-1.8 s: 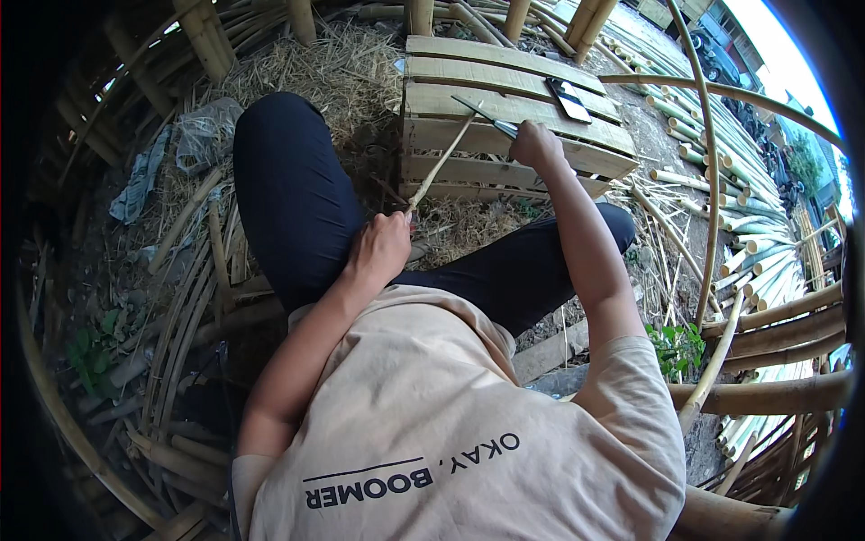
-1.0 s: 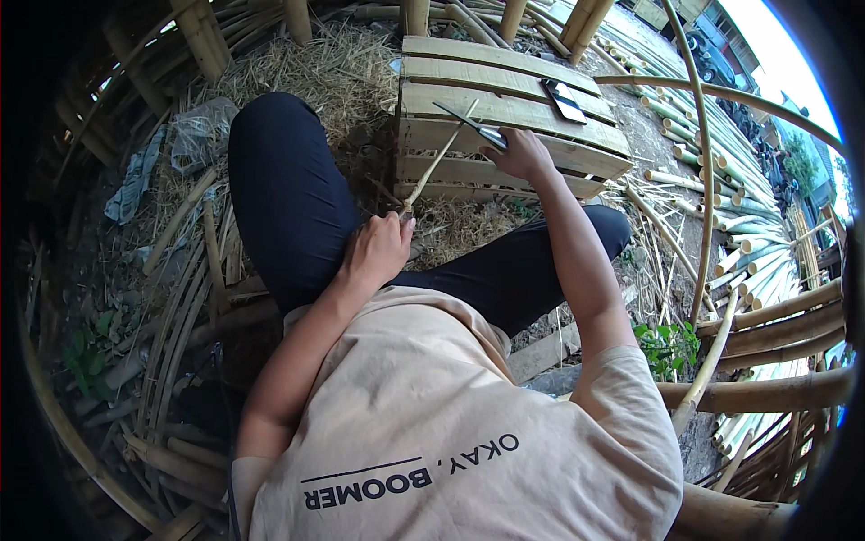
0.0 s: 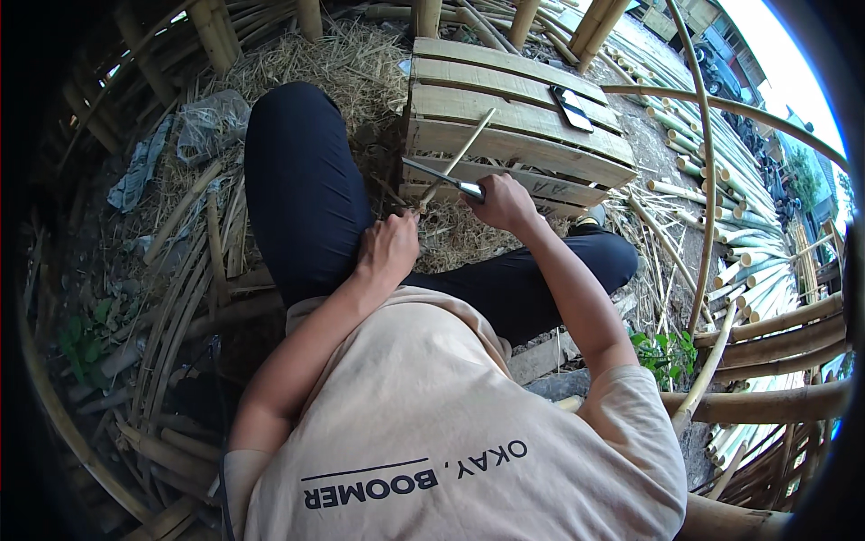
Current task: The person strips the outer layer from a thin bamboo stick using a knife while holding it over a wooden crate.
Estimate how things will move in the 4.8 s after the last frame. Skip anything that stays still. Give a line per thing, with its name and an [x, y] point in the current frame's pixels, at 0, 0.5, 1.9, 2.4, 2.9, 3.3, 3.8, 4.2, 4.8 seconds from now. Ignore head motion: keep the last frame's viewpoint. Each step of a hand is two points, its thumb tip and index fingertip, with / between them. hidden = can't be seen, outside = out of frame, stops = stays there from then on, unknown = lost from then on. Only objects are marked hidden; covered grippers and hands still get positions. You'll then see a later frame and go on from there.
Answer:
metal knife: [458, 184] [464, 183] [485, 157] [467, 175] [501, 150] [455, 177] [490, 156] stops
right hand: [469, 202]/[479, 198] [483, 198]/[486, 196] [501, 177]/[502, 176] [483, 192]/[487, 187] [520, 169]/[521, 169] [471, 197]/[477, 192] [510, 174]/[511, 172] [499, 167]/[505, 164] [503, 169]/[504, 168]

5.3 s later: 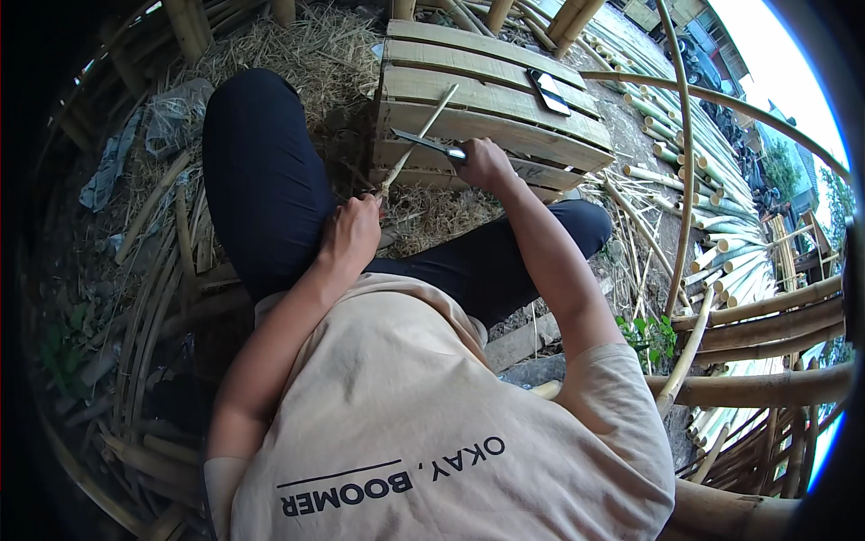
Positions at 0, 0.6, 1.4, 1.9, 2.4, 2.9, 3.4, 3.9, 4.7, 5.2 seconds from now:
metal knife: [447, 150] [479, 119] [465, 122] [442, 141] [474, 115] [475, 115] [471, 115] [463, 116] [434, 169] [486, 131]
right hand: [460, 163]/[460, 160] [491, 139]/[496, 139] [479, 143]/[481, 141] [458, 154]/[462, 151] [491, 135]/[497, 134] [478, 137]/[489, 138] [484, 141]/[489, 139] [475, 142]/[483, 138] [445, 185]/[451, 181] [489, 153]/[496, 154]

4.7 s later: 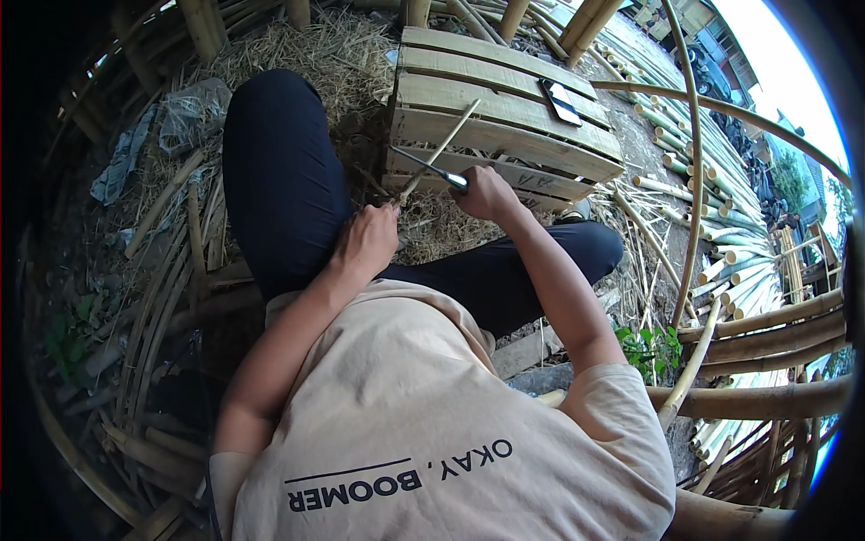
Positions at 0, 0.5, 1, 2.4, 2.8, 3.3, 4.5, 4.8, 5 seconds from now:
metal knife: [446, 176] [497, 139] [456, 170] [469, 148] [450, 167] [450, 176] [489, 140] [451, 170] [447, 170]
right hand: [457, 192]/[462, 189] [500, 161]/[507, 163] [470, 184]/[470, 180] [485, 169]/[487, 165] [460, 180]/[463, 176] [465, 184]/[466, 182] [503, 161]/[504, 159] [467, 183]/[466, 177] [464, 186]/[465, 179]

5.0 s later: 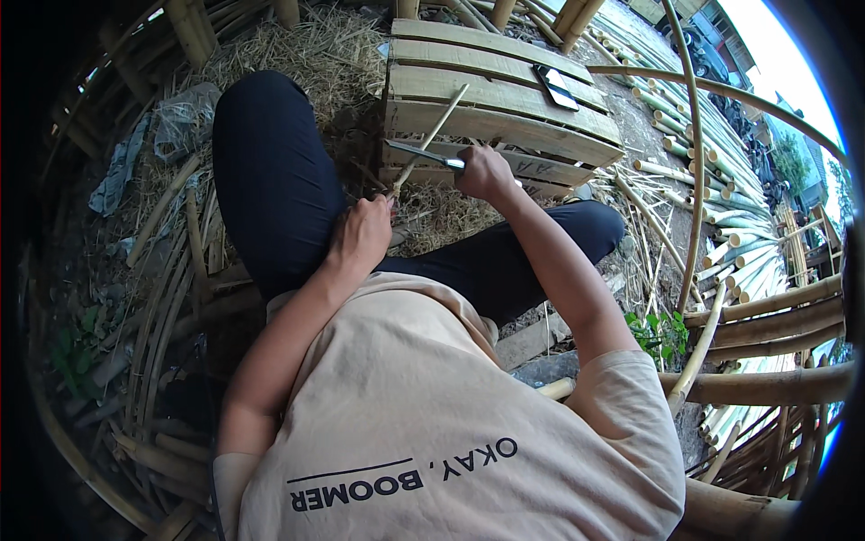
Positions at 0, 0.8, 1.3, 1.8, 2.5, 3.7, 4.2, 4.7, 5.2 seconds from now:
metal knife: [445, 161] [470, 141] [444, 165] [473, 138] [456, 146] [464, 145] [480, 130] [448, 148] [445, 158]
right hand: [462, 177]/[463, 170] [484, 162]/[485, 156] [466, 175]/[466, 170] [489, 159]/[493, 154] [473, 161]/[475, 158] [481, 164]/[483, 159] [495, 152]/[499, 148] [467, 166]/[468, 161] [462, 176]/[464, 170]

